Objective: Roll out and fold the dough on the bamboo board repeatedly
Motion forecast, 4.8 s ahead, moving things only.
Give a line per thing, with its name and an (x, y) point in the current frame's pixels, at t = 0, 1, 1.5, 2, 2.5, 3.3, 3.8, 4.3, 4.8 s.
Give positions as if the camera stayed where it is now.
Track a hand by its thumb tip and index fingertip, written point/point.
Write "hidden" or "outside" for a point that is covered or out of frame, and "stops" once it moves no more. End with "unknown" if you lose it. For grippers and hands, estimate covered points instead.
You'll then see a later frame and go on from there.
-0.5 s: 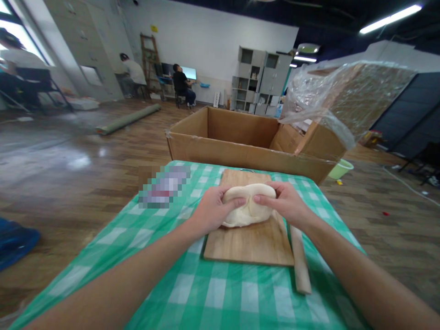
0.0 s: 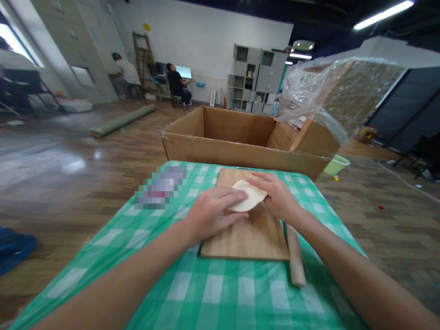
pale dough: (246, 196) (246, 220) (238, 213) (247, 222) (253, 213) (255, 218) stops
wooden rolling pin: (293, 241) (293, 241) (288, 238) (286, 192) (266, 180) (268, 191) (267, 191) (262, 196) (256, 208)
left hand: (245, 216)/(249, 202) (247, 221)/(248, 199) (247, 210)/(240, 194) (243, 248)/(240, 224) (259, 232)/(252, 223) (158, 178)/(155, 173) (152, 196)/(141, 191) (174, 171)/(173, 172) (246, 203)/(238, 205)
right hand: (262, 192)/(248, 185) (262, 188)/(265, 192) (281, 230)/(299, 248) (288, 202)/(292, 207) (269, 193)/(277, 199) (267, 202)/(273, 212) (267, 203)/(272, 212) (267, 204)/(274, 213) (270, 198)/(275, 206)

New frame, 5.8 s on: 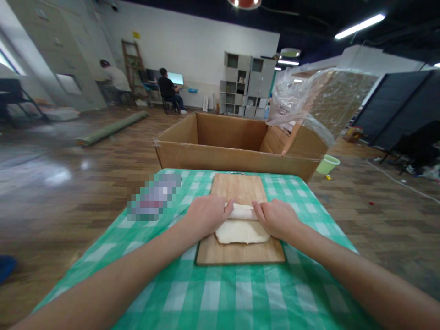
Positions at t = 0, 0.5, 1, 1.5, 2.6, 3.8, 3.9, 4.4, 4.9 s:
wooden rolling pin: (239, 213) (238, 209) (241, 215) (238, 205) (242, 208) (238, 208) (237, 207) (238, 199) (237, 198)
left hand: (233, 201)/(221, 210) (235, 203)/(227, 202) (244, 219)/(233, 206) (231, 199)/(225, 198) (236, 212)/(230, 207) (228, 200)/(227, 196) (228, 199)/(228, 196) (231, 185)/(231, 182) (231, 184)/(231, 182)
right hand: (254, 202)/(263, 218) (251, 203)/(257, 210) (251, 216)/(258, 216) (247, 194)/(258, 205) (252, 211)/(262, 212) (248, 203)/(246, 202) (247, 201)/(246, 200) (248, 194)/(242, 189) (248, 194)/(243, 189)

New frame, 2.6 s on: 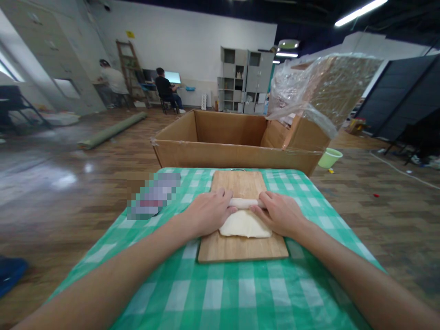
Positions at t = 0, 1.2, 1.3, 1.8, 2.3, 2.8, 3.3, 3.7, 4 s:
wooden rolling pin: (243, 204) (238, 203) (237, 203) (238, 195) (238, 194) (238, 201) (241, 232) (238, 211) (241, 203)
left hand: (236, 207)/(231, 202) (228, 195)/(227, 192) (228, 194)/(228, 191) (231, 180)/(230, 178) (230, 180)/(231, 177) (232, 196)/(229, 193) (240, 230)/(229, 202) (239, 216)/(229, 194) (234, 198)/(231, 193)
right hand: (253, 206)/(263, 207) (248, 198)/(247, 197) (247, 196)/(247, 195) (248, 189)/(242, 185) (248, 188)/(243, 184) (245, 194)/(250, 187) (249, 232)/(256, 201) (250, 210)/(250, 195) (249, 191)/(246, 186)

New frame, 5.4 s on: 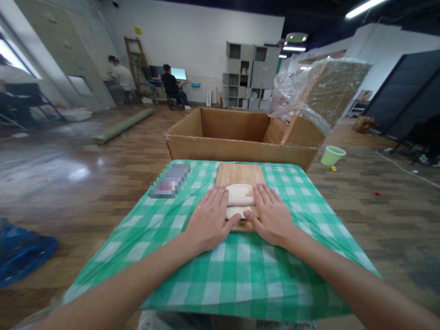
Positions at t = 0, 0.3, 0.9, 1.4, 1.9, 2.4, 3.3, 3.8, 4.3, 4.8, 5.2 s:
pale dough: (241, 201) (241, 201) (241, 201) (241, 201) (241, 201) (241, 201) (241, 201) (241, 201) (241, 201) (242, 195) (243, 188)
wooden rolling pin: (240, 201) (241, 203) (241, 199) (241, 206) (239, 204) (239, 208) (247, 215) (246, 221) (249, 200) (274, 183) (267, 166)
left hand: (239, 216)/(230, 192) (240, 221)/(230, 194) (241, 216)/(233, 191) (240, 238)/(233, 203) (244, 183)/(241, 180) (239, 188)/(239, 186) (249, 211)/(247, 198) (250, 212)/(244, 194) (239, 190)/(233, 190) (246, 182)/(241, 181) (240, 181)/(241, 181)
right hand: (245, 213)/(254, 188) (247, 225)/(254, 194) (246, 212)/(251, 187) (251, 219)/(251, 200) (241, 196)/(236, 186) (241, 197)/(242, 182) (246, 227)/(247, 203) (249, 232)/(247, 209) (271, 213)/(268, 206) (261, 188)/(266, 191) (255, 171)/(258, 172)

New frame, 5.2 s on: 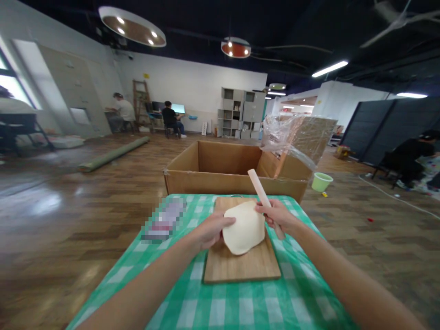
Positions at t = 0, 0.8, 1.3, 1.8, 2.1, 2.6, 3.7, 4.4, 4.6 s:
pale dough: (244, 227) (243, 241) stops
wooden rolling pin: (265, 203) (240, 232) (240, 223) (240, 217) (240, 224) (240, 219) (236, 212) (239, 227) (237, 224)
left hand: (241, 221)/(242, 219) (237, 224)/(237, 214) (243, 213)/(237, 201) (238, 210)/(238, 203) (242, 223)/(238, 217) (238, 213)/(233, 204) (230, 202)/(232, 197) (234, 228)/(232, 215) (233, 220)/(231, 210)
right hand: (255, 208)/(257, 209) (244, 232)/(246, 225) (244, 216)/(241, 213) (242, 210)/(241, 202) (245, 222)/(246, 212) (242, 210)/(244, 203) (239, 202)/(242, 199) (241, 229)/(246, 213) (241, 221)/(244, 211)

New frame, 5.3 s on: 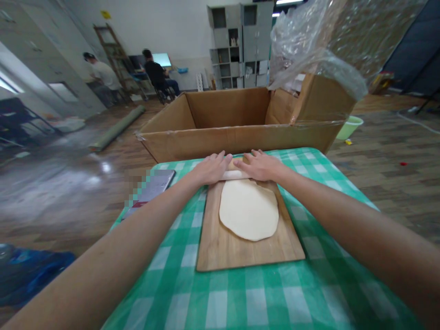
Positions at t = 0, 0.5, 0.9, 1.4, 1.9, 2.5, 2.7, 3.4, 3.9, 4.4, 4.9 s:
wooden rolling pin: (236, 175) (237, 179) (239, 193) (238, 185) (237, 176) (237, 183) (238, 193) (238, 180) (236, 181) (241, 186) (243, 195)
left hand: (228, 163)/(230, 158) (231, 172)/(229, 166) (235, 197)/(230, 179) (234, 185)/(229, 171) (228, 168)/(226, 162) (235, 182)/(225, 166) (241, 202)/(227, 176) (238, 181)/(224, 157) (241, 183)/(226, 159) (244, 204)/(231, 172) (249, 238)/(234, 192)
right hand: (237, 165)/(238, 160) (238, 172)/(244, 162) (244, 196)/(247, 172) (244, 175)/(243, 164) (236, 161)/(240, 152) (243, 175)/(242, 164) (248, 193)/(247, 171) (243, 172)/(246, 156) (242, 177)/(246, 158) (246, 202)/(250, 172) (257, 235)/(254, 191)

